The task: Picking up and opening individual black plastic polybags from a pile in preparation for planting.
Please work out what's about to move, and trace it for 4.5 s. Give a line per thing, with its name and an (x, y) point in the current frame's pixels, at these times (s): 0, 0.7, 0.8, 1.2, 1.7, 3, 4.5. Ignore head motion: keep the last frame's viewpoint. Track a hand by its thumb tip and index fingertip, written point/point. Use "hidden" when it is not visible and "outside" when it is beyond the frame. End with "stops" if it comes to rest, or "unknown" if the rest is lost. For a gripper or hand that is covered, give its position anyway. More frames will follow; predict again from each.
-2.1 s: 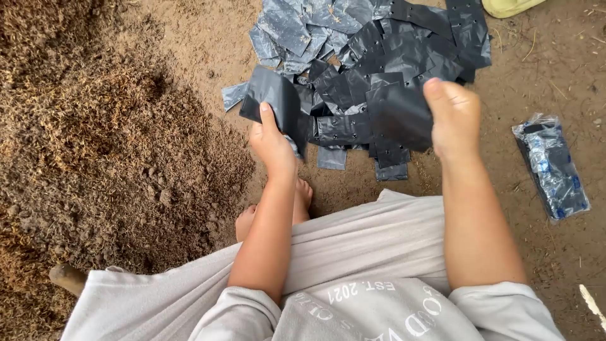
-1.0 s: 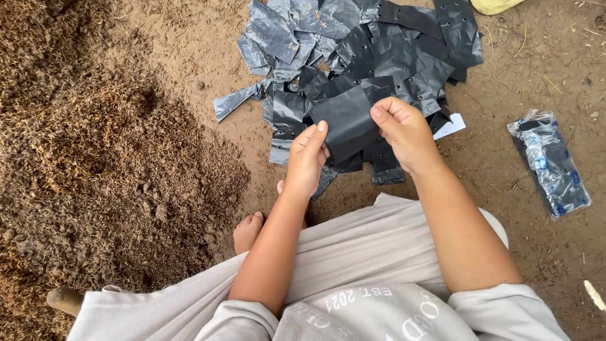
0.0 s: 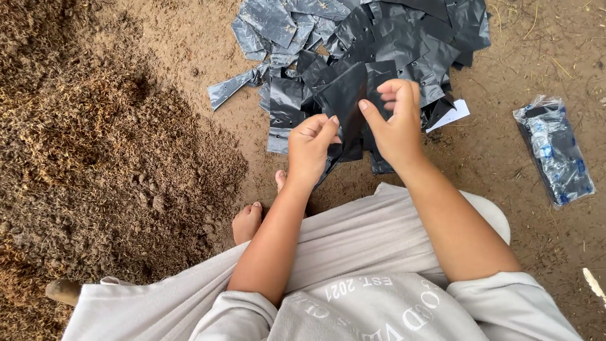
stack of black polybags: (345, 104) (349, 110) (348, 111) (349, 133) (351, 128) (342, 120) (309, 99)
left hand: (334, 119)/(340, 125) (337, 123)/(340, 132) (341, 125)/(342, 134) (326, 121)/(329, 131) (329, 116)/(331, 131) (341, 121)/(341, 127) (285, 103)/(285, 121)
right hand: (364, 102)/(383, 93) (366, 111)/(366, 117) (362, 110)/(364, 114) (376, 100)/(377, 107) (384, 94)/(384, 109) (377, 107)/(356, 112) (450, 78)/(448, 86)

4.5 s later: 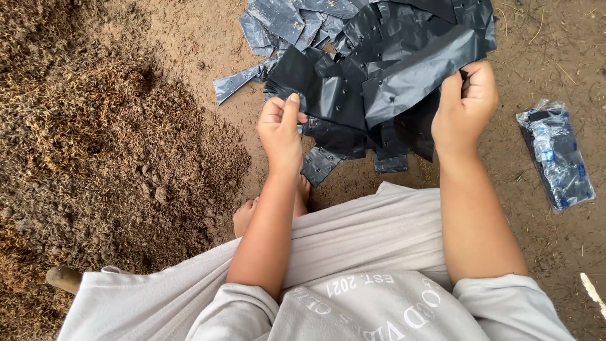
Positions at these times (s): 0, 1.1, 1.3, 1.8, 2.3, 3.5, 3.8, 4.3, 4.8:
stack of black polybags: (317, 93) (346, 104) (353, 116) (351, 115) (352, 110) (348, 92) (352, 100) (349, 106) (348, 111)
left hand: (293, 96)/(292, 114) (344, 115)/(342, 120) (353, 122)/(352, 124) (348, 121)/(348, 125) (345, 118)/(346, 124) (333, 111)/(340, 109) (345, 118)/(349, 114) stops
right hand: (458, 76)/(456, 84) (393, 101)/(378, 89) (376, 99)/(387, 99) (379, 105)/(363, 113) (360, 115)/(361, 113) (381, 105)/(373, 103) (358, 118)/(360, 103) (354, 121)/(358, 103) (354, 122)/(357, 104)

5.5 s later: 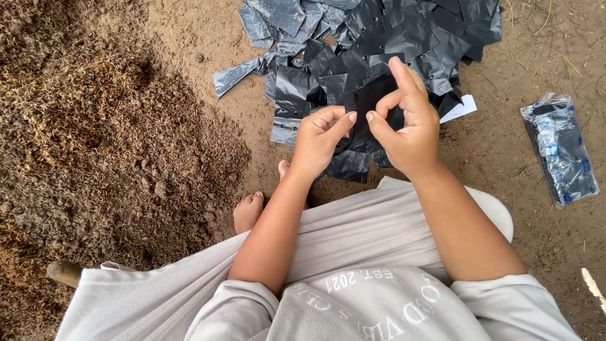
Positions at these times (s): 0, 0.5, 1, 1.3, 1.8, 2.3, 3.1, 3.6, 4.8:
stack of black polybags: (365, 109) (366, 103) (350, 109) (345, 106) (342, 104) (342, 105) (352, 120) (336, 89) (341, 113)
left hand: (354, 115)/(349, 131) (346, 111)/(350, 114) (342, 112)/(347, 110) (346, 113)/(346, 110) (344, 112)/(345, 111) (344, 112)/(345, 111) (344, 113)/(343, 119) (312, 97)/(312, 105) (349, 115)/(349, 121)
right hand: (373, 110)/(392, 62) (359, 108)/(376, 87) (352, 118)/(354, 103) (351, 118)/(352, 102) (349, 119)/(350, 104) (349, 120)/(347, 104) (377, 93)/(378, 90) (524, 57)/(537, 61) (355, 118)/(354, 114)

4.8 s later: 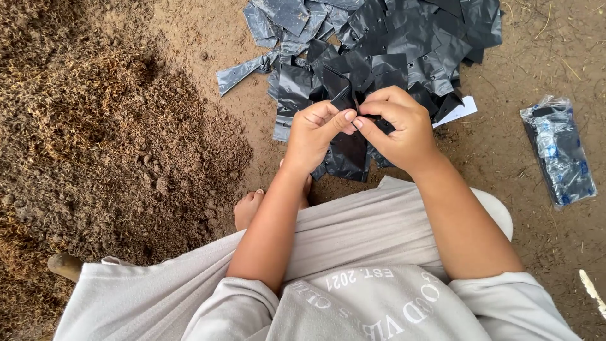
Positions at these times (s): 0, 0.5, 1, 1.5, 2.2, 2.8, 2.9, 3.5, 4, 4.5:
stack of black polybags: (346, 109) (345, 106) (345, 106) (345, 106) (352, 110) (304, 74) (285, 81) (344, 87) (346, 111) (347, 139)
left hand: (353, 111)/(353, 117) (354, 112)/(355, 112) (350, 113)/(351, 116) (352, 115)/(352, 118) (337, 104)/(340, 105) (269, 83)/(272, 82) (257, 81)/(259, 79) (331, 100)/(330, 98) (345, 111)/(344, 113) (346, 112)/(349, 114)
right hand: (359, 114)/(358, 110) (359, 115)/(354, 109) (359, 119)/(353, 113) (362, 117)/(355, 119) (381, 90)/(383, 93) (456, 59)/(458, 65) (472, 54)/(472, 58) (401, 85)/(402, 70) (357, 122)/(360, 106) (364, 114)/(358, 110)

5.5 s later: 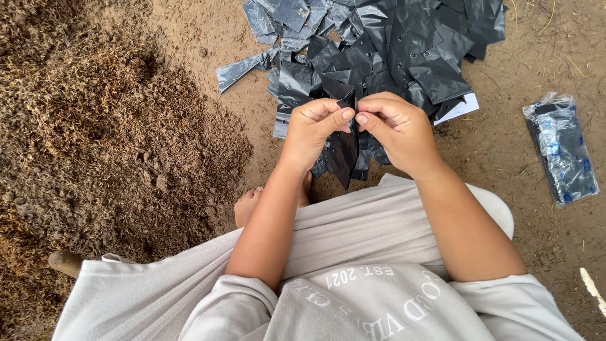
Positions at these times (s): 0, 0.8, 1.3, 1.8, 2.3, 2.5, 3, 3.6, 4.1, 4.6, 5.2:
stack of black polybags: (346, 137) (347, 137) (347, 137) (348, 138) (347, 138) (347, 138) (347, 138) (348, 134) (342, 115) (350, 110) (355, 125)
left hand: (349, 111)/(349, 110) (351, 111)/(351, 108) (351, 110)/(352, 107) (352, 111)/(352, 107) (352, 111)/(352, 107) (351, 112)/(351, 108) (354, 111)/(354, 106) (350, 109)/(351, 107) (331, 97)/(338, 98) (350, 103)/(350, 101) (347, 104)/(351, 100)
right hand: (363, 112)/(356, 107) (365, 111)/(357, 106) (365, 112)/(356, 107) (367, 110)/(358, 106) (366, 111)/(357, 108) (366, 112)/(357, 108) (364, 113)/(356, 107) (362, 119)/(357, 107) (350, 133)/(349, 109) (363, 116)/(357, 93) (359, 115)/(359, 99)

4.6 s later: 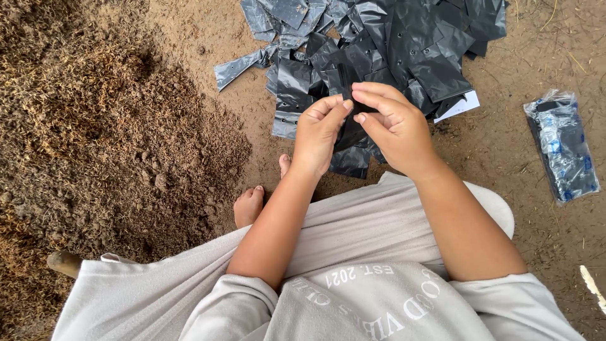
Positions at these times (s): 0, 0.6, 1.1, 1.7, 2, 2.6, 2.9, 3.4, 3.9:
stack of black polybags: (348, 109) (354, 124) (351, 113) (351, 113) (349, 101) (343, 84) (317, 77) (243, 66) (354, 85)
black polybag: hidden hidden hidden hidden hidden (392, 67) (413, 62) (490, 37) (429, 56)
left hand: (349, 102)/(349, 99) (346, 103)/(350, 99) (350, 106)/(351, 99) (350, 106)/(352, 101) (355, 109)/(353, 110) (335, 105)/(338, 104) (302, 88)/(301, 101) (246, 80)/(249, 91) (353, 109)/(356, 110)
right hand: (362, 115)/(356, 92) (358, 114)/(358, 98) (356, 117)/(358, 99) (355, 118)/(357, 99) (360, 112)/(357, 104) (407, 79)/(399, 102) (437, 64)/(432, 82) (528, 44)/(517, 54) (369, 105)/(370, 96)

